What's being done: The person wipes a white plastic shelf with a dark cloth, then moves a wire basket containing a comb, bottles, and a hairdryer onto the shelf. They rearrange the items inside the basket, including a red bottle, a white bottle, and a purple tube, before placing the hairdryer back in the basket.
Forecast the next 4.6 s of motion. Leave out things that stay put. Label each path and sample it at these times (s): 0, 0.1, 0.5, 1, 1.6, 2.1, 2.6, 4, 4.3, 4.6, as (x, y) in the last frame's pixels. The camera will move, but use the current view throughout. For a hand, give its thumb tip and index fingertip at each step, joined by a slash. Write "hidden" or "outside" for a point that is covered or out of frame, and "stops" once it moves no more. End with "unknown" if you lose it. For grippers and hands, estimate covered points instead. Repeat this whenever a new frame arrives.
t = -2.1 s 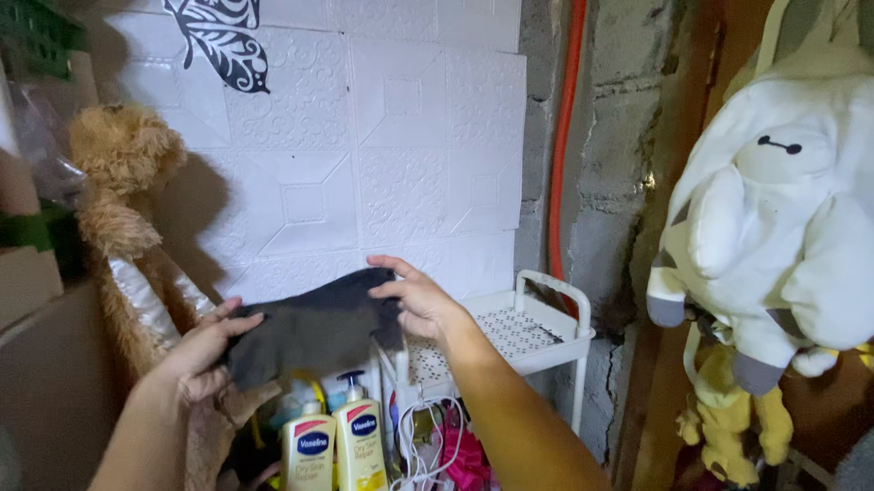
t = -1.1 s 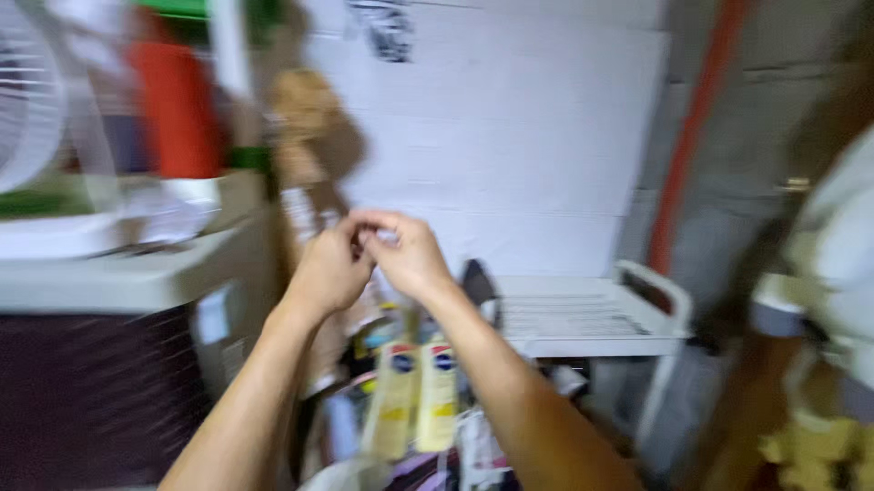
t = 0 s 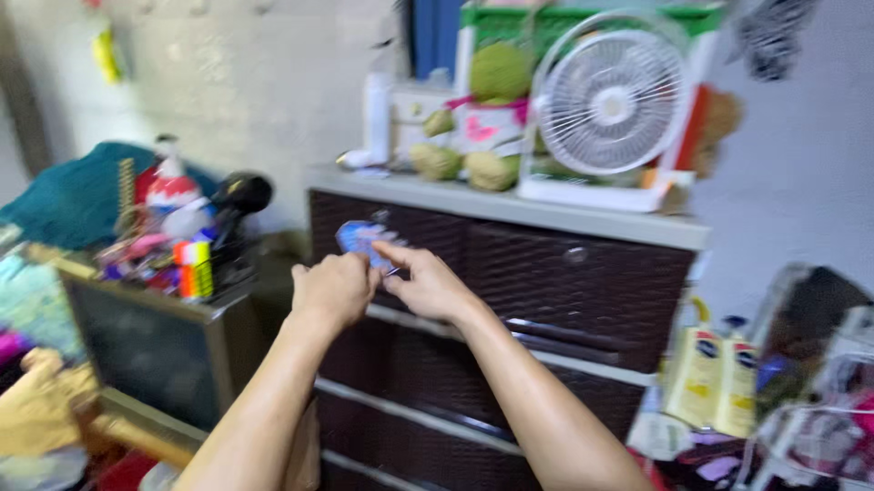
black wire basket of toiletries: (171, 270) (171, 270) (171, 270) (171, 270) (184, 295) (195, 291) (201, 294) (200, 299) (201, 299) (194, 299)
slim pink bottle: hidden hidden (156, 273) (156, 273) (156, 273) (156, 273) (156, 273) (203, 281) (224, 272) (204, 272)
left hand: (377, 276)/(365, 279) (338, 280)/(333, 275) (262, 305)/(260, 277) (244, 314)/(227, 271) (242, 292)/(253, 284) (267, 263)/(267, 236) (273, 272)/(285, 251) (239, 285)/(243, 274) (234, 285)/(238, 274) (219, 268)/(229, 249)
right hand: (386, 281)/(374, 243) (354, 291)/(344, 252) (280, 305)/(272, 253) (245, 306)/(247, 260) (249, 279)/(290, 270) (272, 299)/(287, 290) (277, 300)/(299, 294) (289, 306)/(303, 300) stops

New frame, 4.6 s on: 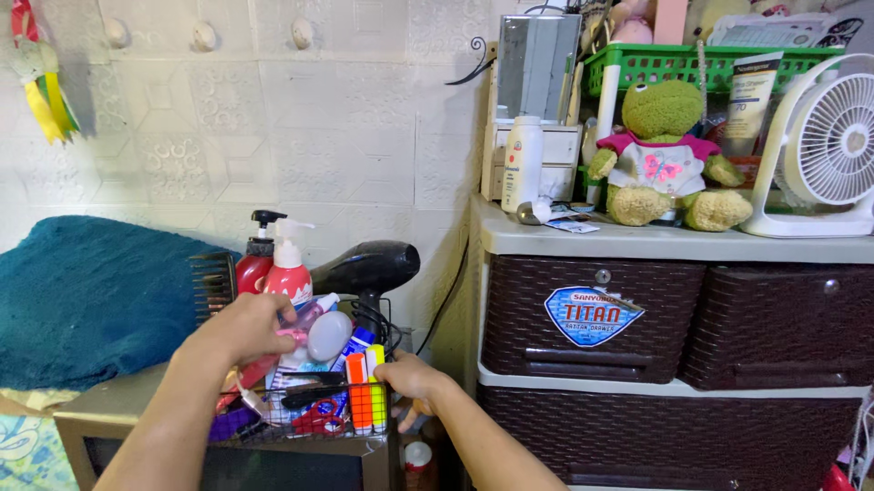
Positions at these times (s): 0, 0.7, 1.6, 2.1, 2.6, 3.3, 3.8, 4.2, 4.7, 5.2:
black wire basket of toiletries: (289, 405) (292, 406) (280, 403) outside outside outside outside outside outside outside
black wide-tooth comb: (214, 289) (214, 289) (196, 284) (379, 383) outside outside outside outside outside outside
red pump bottle: (254, 276) (254, 276) (252, 262) (442, 339) outside outside outside outside outside outside
coiled beige cable: (263, 341) (263, 341) (239, 349) (442, 482) outside outside outside outside outside outside
slim pink bottle: (266, 360) (249, 376) (247, 368) (385, 444) (785, 417) outside outside outside outside outside
left hand: (287, 349)/(287, 320) (217, 317)/(184, 339) (202, 349)/(203, 376) (308, 428)/(312, 434) (637, 376)/(636, 379) outside outside outside outside (850, 235)/(839, 245)
right hand: (374, 375)/(379, 361) (373, 379)/(368, 365) (408, 397)/(400, 350) outside/(593, 437) outside outside outside outside outside outside

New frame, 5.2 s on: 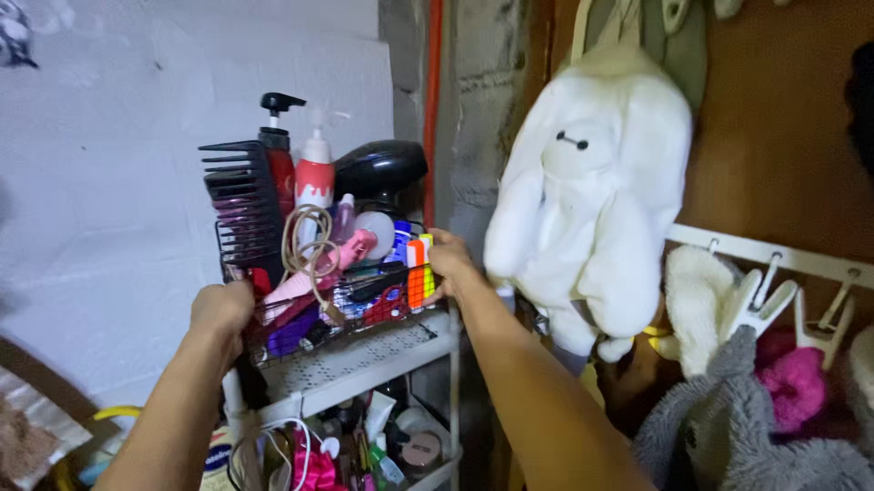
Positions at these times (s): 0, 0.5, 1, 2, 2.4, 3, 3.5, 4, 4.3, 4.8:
dark cloth: (251, 382) (251, 382) (251, 382) (251, 382) (251, 382) (251, 382) (241, 309) (178, 251) (201, 285) (224, 299)
black wire basket of toiletries: (344, 308) (346, 317) (361, 325) (369, 315) (360, 326) (343, 318) stops
black wide-tooth comb: (243, 202) (269, 233) (288, 254) (295, 244) (297, 252) (298, 243) (304, 222) (295, 185) (269, 226) (265, 231)
red pump bottle: (280, 180) (275, 197) (317, 217) (318, 203) (256, 229) stops
coiled beige cable: (309, 244) (313, 257) (334, 272) (338, 259) (294, 266) stops
slim pink bottle: (322, 270) (327, 280) (348, 292) (352, 276) (316, 294) stops
left hand: (252, 288)/(258, 300) (283, 316)/(268, 320) (291, 331)/(283, 330) (310, 312)/(257, 259) (278, 236)/(240, 218) (278, 276)/(279, 267) (244, 282)/(221, 292) (147, 225)/(160, 209) (252, 242)/(244, 233) (239, 258)/(238, 240)
right hand: (427, 250)/(431, 232) (428, 265)/(427, 244) (432, 285)/(426, 263) (428, 286)/(428, 258) (418, 274)/(425, 253) (317, 245)/(329, 229) (320, 212)/(323, 213) (318, 172)/(329, 169) (277, 221)/(289, 216) (273, 229)/(284, 227)

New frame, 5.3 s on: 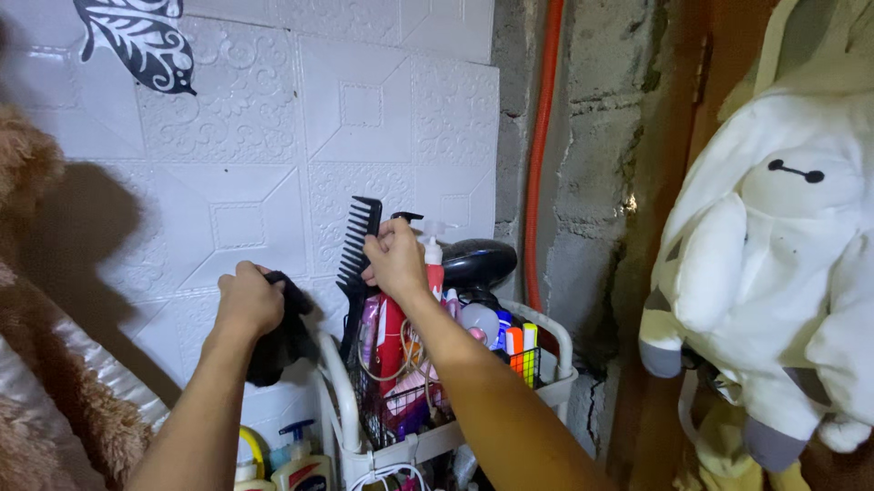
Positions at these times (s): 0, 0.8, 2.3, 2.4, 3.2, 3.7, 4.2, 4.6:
dark cloth: (283, 334) (352, 294) (479, 354) (479, 351) (487, 342) (480, 281) (414, 282) (403, 313)
black wide-tooth comb: (359, 250) hidden (356, 267) stops
red pump bottle: (391, 341) (391, 341) (391, 341) (391, 341) (426, 292) (392, 218) (363, 249) (354, 279)
left hand: (282, 284)/(261, 275) (353, 239)/(344, 235) (391, 289)/(372, 261) (392, 280)/(377, 259) (409, 263)/(374, 261) (345, 168)/(333, 177) (313, 162)/(319, 166) (327, 189)/(277, 190)
right hand: (368, 238)/(378, 235) (348, 272)/(353, 242) (420, 292)/(428, 299) (421, 289)/(420, 286) (468, 292)/(457, 276) (479, 228)/(480, 208) (396, 185)/(397, 173) (344, 261)/(363, 203)

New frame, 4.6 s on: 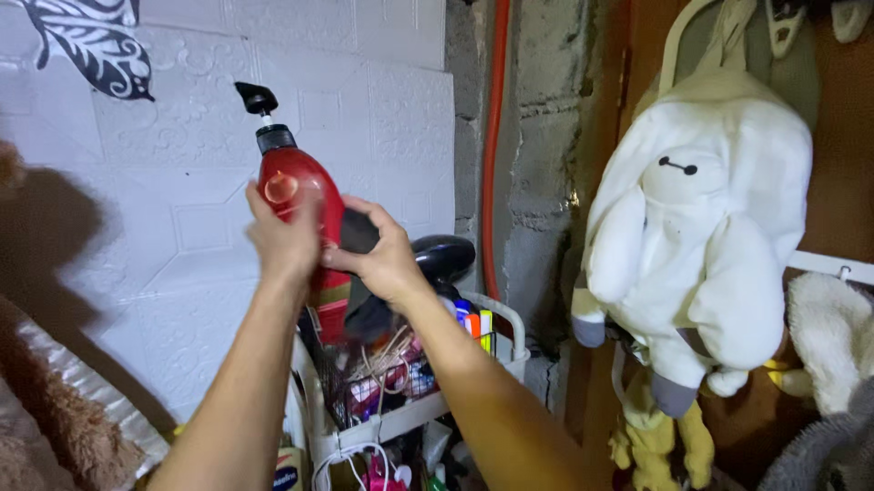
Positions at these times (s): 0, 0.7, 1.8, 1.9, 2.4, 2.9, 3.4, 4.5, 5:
dark cloth: (365, 280) (351, 225) (460, 242) (461, 240) (418, 259) (419, 289) (410, 274) (394, 301) (399, 295)
red pump bottle: (314, 232) (285, 218) (422, 194) (426, 181) (375, 216) (342, 283) (345, 262) (344, 297) (349, 304)
purple tube with black cap: (365, 332) (365, 332) (365, 332) (367, 317) (318, 286) (291, 274) (327, 290) (367, 336) (333, 343)
left hand: (300, 188)/(252, 190) (276, 192)/(269, 180) (363, 225)/(350, 206) (382, 282)/(352, 236) (324, 263)/(290, 234) (297, 249)/(260, 209) (344, 253)/(306, 215) (366, 289)/(343, 277) (345, 287)/(308, 264)
right hand: (319, 255)/(336, 200) (326, 226)/(338, 210) (421, 187)/(440, 158) (430, 174)/(452, 152) (391, 206)/(411, 185) (375, 280)/(372, 252) (358, 244)/(371, 223) (341, 257)/(366, 246) (345, 256)/(368, 256)

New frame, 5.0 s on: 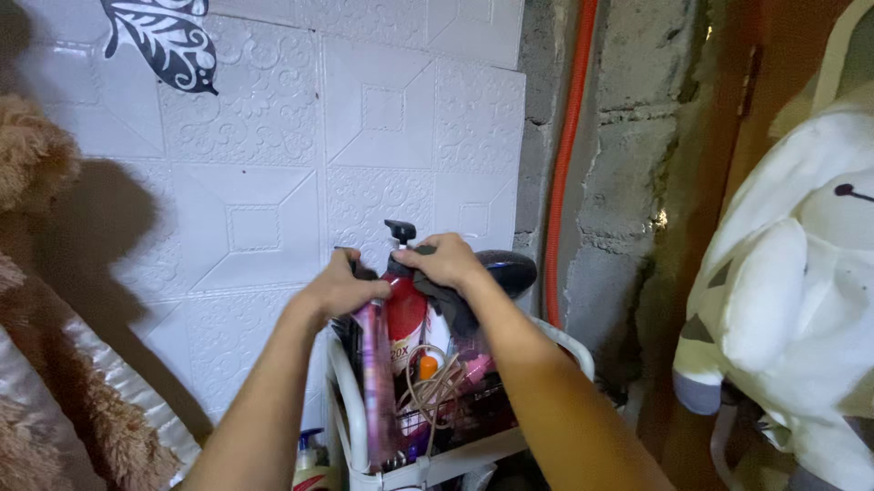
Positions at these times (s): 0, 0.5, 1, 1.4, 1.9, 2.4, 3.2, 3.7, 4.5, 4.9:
dark cloth: (445, 303) (437, 300) (475, 281) (511, 303) (509, 349) (500, 339) (506, 367) (494, 360) (484, 368) (510, 354)
purple tube with black cap: (374, 348) (375, 297) (378, 310) (397, 330) (395, 339) (389, 351) (378, 373) hidden hidden hidden
coiled beige cable: (433, 385) (433, 385) (433, 385) (433, 385) (433, 385) (444, 390) (425, 326) (353, 253) (243, 389) hidden
slim pink bottle: (457, 383) (457, 383) (457, 383) (457, 383) (442, 367) (446, 345) (454, 398) (468, 417) stops
left hand: (391, 290)/(355, 260) (369, 232)/(356, 213) (402, 256)/(399, 226) (424, 286)/(419, 260) (421, 295)/(411, 268) (433, 389)/(424, 330) (401, 263)/(393, 261) (322, 232)/(313, 233) (272, 382)/(246, 387) (297, 378)/(282, 376)
right hand: (394, 256)/(417, 257) (407, 244)/(408, 244) (438, 249)/(433, 241) (474, 282)/(495, 273) (466, 340)/(453, 328) (451, 322)/(439, 289) (460, 329)/(455, 305) (425, 321)/(437, 270) (424, 319)/(436, 302) (458, 300)/(464, 306)

